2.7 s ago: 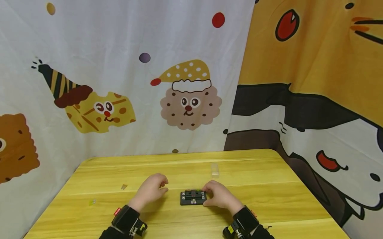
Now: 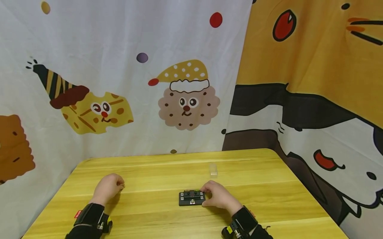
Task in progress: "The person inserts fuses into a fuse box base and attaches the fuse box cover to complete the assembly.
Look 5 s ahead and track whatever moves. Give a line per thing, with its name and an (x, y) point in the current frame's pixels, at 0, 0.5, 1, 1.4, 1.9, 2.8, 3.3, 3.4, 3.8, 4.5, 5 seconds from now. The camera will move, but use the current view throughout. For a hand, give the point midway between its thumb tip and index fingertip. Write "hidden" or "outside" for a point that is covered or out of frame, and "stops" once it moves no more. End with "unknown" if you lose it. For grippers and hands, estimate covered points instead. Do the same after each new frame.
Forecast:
small orange blade fuse: hidden hidden hidden hidden (123, 188) (123, 187) (131, 182) (134, 182) (147, 181) (172, 185) (187, 188)
left hand: (124, 188) (124, 189) (123, 189) (123, 189) (123, 189) (121, 189) (130, 183) (133, 183) (147, 181) (172, 185) (187, 189)

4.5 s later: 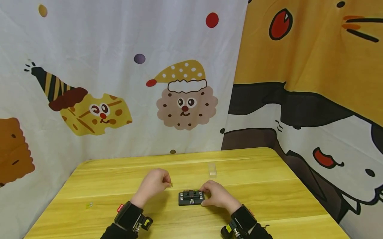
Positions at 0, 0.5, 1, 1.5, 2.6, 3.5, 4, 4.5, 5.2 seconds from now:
small orange blade fuse: (171, 185) (186, 188) (194, 191) hidden hidden hidden hidden hidden (196, 194)
left hand: (171, 186) (186, 189) (194, 192) (196, 193) stops

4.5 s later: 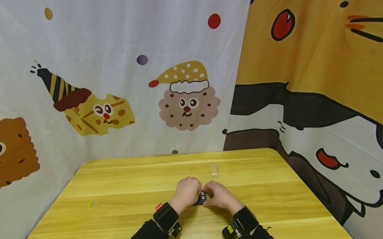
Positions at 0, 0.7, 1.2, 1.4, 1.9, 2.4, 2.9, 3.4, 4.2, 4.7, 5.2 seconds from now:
left hand: (198, 195) (196, 195) (182, 192) (173, 192) (152, 189) (126, 190) (101, 199) (83, 208) (88, 208) (89, 207) (91, 205)

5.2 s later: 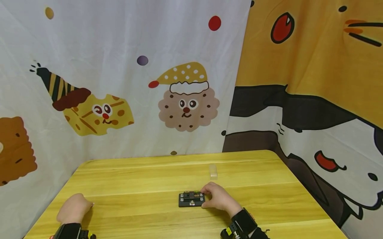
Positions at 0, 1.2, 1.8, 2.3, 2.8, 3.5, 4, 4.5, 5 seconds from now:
small yellow blade fuse: (92, 204) (93, 203) (106, 193) (120, 189) (137, 189) (161, 190) (176, 192) (185, 193) (187, 194)
left hand: (89, 206) (89, 207) (103, 196) (118, 191) (135, 190) (161, 193) (176, 194) (184, 194) (187, 195)

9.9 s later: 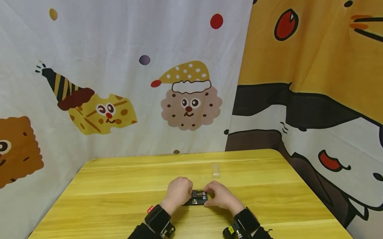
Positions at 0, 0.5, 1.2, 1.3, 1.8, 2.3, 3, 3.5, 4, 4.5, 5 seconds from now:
right hand: (205, 201) (205, 201) (205, 201) (205, 201) (205, 201) (205, 201) (207, 191) (218, 173) (218, 172) (219, 174) (222, 174)

